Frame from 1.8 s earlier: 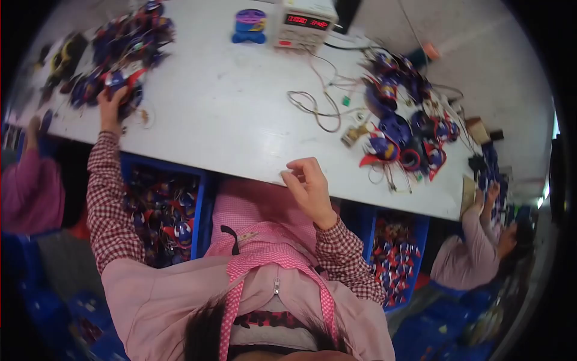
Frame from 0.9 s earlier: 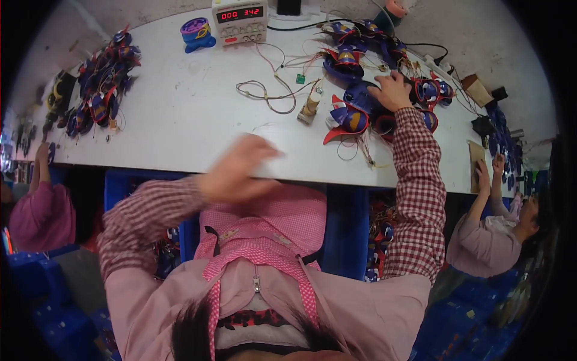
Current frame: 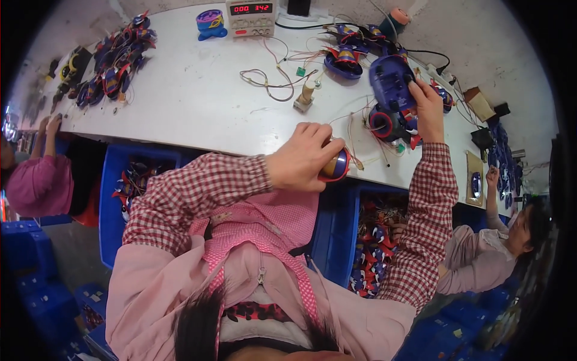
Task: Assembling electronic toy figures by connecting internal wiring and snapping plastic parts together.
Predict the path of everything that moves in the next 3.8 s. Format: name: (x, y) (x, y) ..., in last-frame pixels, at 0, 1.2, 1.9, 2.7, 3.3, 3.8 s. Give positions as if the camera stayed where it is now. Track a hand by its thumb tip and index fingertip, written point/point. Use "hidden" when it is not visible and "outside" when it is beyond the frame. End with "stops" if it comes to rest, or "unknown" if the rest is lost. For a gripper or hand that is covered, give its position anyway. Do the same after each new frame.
purple and red horned toy with base and wires: (114, 83) (114, 83) (114, 83) (114, 83) (113, 79) (123, 74)
purple horned toy head with red collar: (334, 164) (173, 86) (192, 76) (178, 85) stops
round purple toy base: (392, 81) (300, 134) (280, 126) stops
small circuit boards with colored wires: (356, 158) (196, 112) stops
left hand: (321, 181)/(340, 144) (171, 93)/(179, 84) (199, 92)/(211, 84) (141, 105)/(137, 89) (123, 80)/(104, 89) (130, 78)/(115, 83)
right hand: (412, 82)/(409, 81) (317, 148)/(322, 147) (298, 156)/(298, 150) (308, 165)/(309, 159) (305, 177)/(305, 176) (292, 182)/(293, 183)

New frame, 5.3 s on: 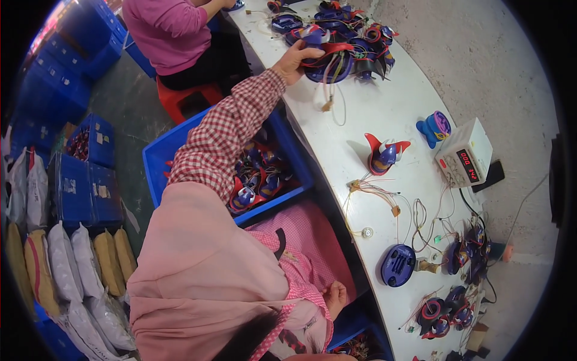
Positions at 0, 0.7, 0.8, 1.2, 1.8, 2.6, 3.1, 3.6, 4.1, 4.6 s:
purple and red horned toy with base and wires: (325, 52) (243, 112) (239, 125) (232, 126) (236, 141) (260, 127) (246, 150) (244, 156) hidden hidden
left hand: (320, 52)/(317, 42) (228, 119)/(249, 97) (228, 130)/(249, 108) (223, 129)/(236, 113) (233, 141)/(232, 127) (248, 126)/(266, 106) (244, 160)/(238, 142) (234, 162)/(225, 147) (345, 249)/(362, 235) (404, 251)/(409, 233)
right hand: (336, 283)/(335, 285) (334, 276)/(333, 277) (333, 277)/(333, 279) (333, 279)/(332, 282) (328, 275)/(328, 277) (324, 277)/(323, 280) (320, 283)/(320, 286) (315, 278)/(317, 281) (324, 305)/(323, 301) (427, 262)/(436, 262)

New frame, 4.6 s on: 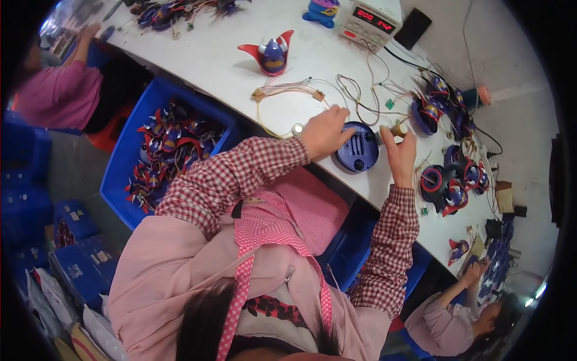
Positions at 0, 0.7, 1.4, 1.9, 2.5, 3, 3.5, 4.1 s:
round purple toy base: (357, 147) (345, 142) (354, 141) (349, 146) (349, 141) (347, 147) stops
small circuit boards with colored wires: (279, 90) (279, 90) (279, 90) (279, 90) (279, 90) (279, 90) (277, 95) (301, 93)
tape-wrapped power test probe: (397, 132) (398, 139) (392, 141) (362, 146) (358, 151) (363, 143) (363, 152) (363, 152)
left hand: (355, 131)/(349, 111) (332, 140)/(329, 129) (341, 127)/(340, 120) (342, 130)/(337, 123) (344, 131)/(340, 124) (339, 131)/(337, 119) (251, 95)/(250, 87) (271, 101)/(264, 93)
right hand: (391, 132)/(403, 129) (400, 142)/(402, 133) (392, 134)/(390, 133) (358, 144)/(365, 140) (353, 151)/(360, 145) (357, 145)/(366, 140) (319, 107)/(324, 101) (337, 110)/(343, 112)

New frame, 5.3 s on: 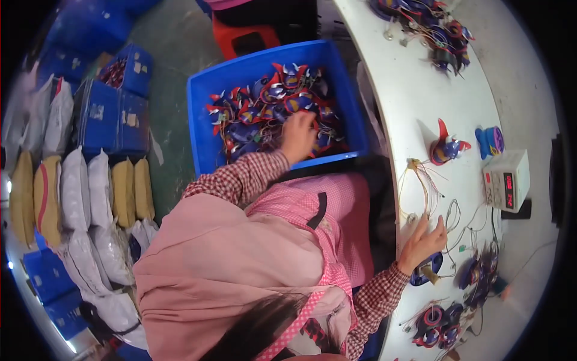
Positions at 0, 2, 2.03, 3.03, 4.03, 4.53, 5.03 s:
small circuit boards with colored wires: (422, 176) (419, 173) (420, 172) (417, 167) (400, 185) (401, 169) (409, 162)
left hand: (314, 132)/(312, 117) (408, 155)/(413, 141) (402, 167)/(407, 154) (427, 206)/(418, 213) (392, 222)/(389, 225) (385, 223)/(382, 226) (375, 211)/(376, 207)
right hand: (426, 213)/(437, 209) (395, 217)/(405, 212) (394, 216)/(403, 212) (427, 207)/(424, 209) (408, 157)/(412, 153) (411, 151)/(414, 155) (421, 157)/(422, 157)

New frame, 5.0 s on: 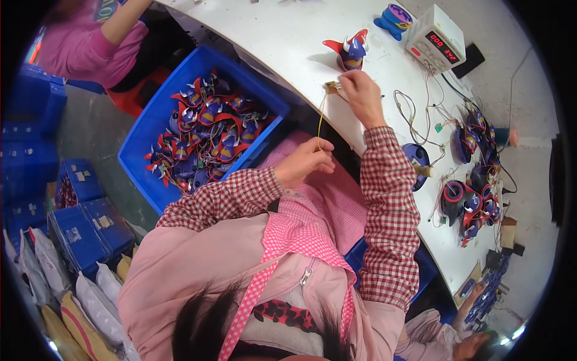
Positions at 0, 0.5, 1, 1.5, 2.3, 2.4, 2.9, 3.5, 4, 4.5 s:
purple horned toy head with red collar: (352, 51) (352, 51) (352, 51) (352, 51) (352, 51) (352, 51) (352, 51) (352, 51) (363, 55) (404, 120)
small circuit boards with colored wires: (331, 92) (339, 95) (338, 93) (344, 95) (347, 94) (347, 94) (347, 94) (339, 89) (346, 92) (398, 163)
tape-wrapped power test probe: (422, 169) (422, 169) (422, 169) (422, 169) (417, 169) (417, 175) (438, 182) (441, 180) hidden hidden
left hand: (330, 154)/(332, 150) (327, 153)/(330, 153) (326, 145)/(329, 148) (341, 126)/(335, 116) (396, 186)/(415, 144) (396, 185)/(415, 143) (381, 158)/(382, 126) (355, 60)/(331, 37) (365, 71)/(354, 66) (399, 133)/(390, 123)
right hand: (340, 80)/(342, 80) (376, 137)/(379, 132) (363, 135)/(367, 133) (381, 167)/(393, 162) (410, 165)/(416, 163) (412, 169)/(418, 169) (439, 175)/(442, 176) (352, 110)/(350, 93) (354, 96)/(352, 91) (408, 163)/(410, 166)

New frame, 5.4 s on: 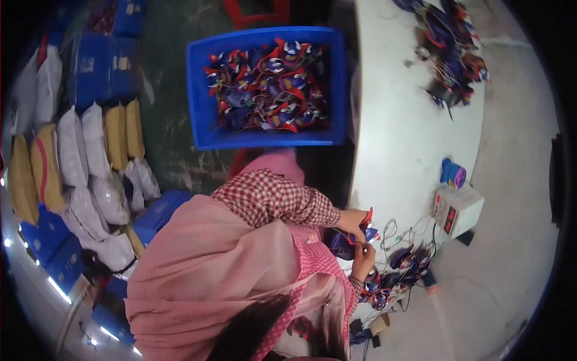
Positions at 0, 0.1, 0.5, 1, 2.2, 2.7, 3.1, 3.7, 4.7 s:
purple horned toy head with red collar: (365, 230) (367, 219) (333, 165) (214, 147) (108, 183) (78, 83) (83, 4) hidden hidden
round purple toy base: (341, 242) (342, 236) (326, 193) (261, 171) (115, 179) (90, 82) (93, 2) hidden hidden
small circuit boards with colored wires: (358, 245) (361, 238) (333, 185) (269, 146) (115, 173) (95, 79) (102, 1) hidden hidden
left hand: (361, 239)/(364, 225) (364, 232)/(368, 219) (332, 181)/(331, 159) (219, 143)/(221, 124) (113, 183)/(119, 172) (85, 83)/(93, 75) (90, 3)/outside unknown
right hand: (358, 243)/(361, 244) (362, 236)/(365, 237) (341, 181)/(345, 180) (277, 142)/(277, 141) (109, 167)/(110, 161) (91, 67)/(96, 64) outside unknown

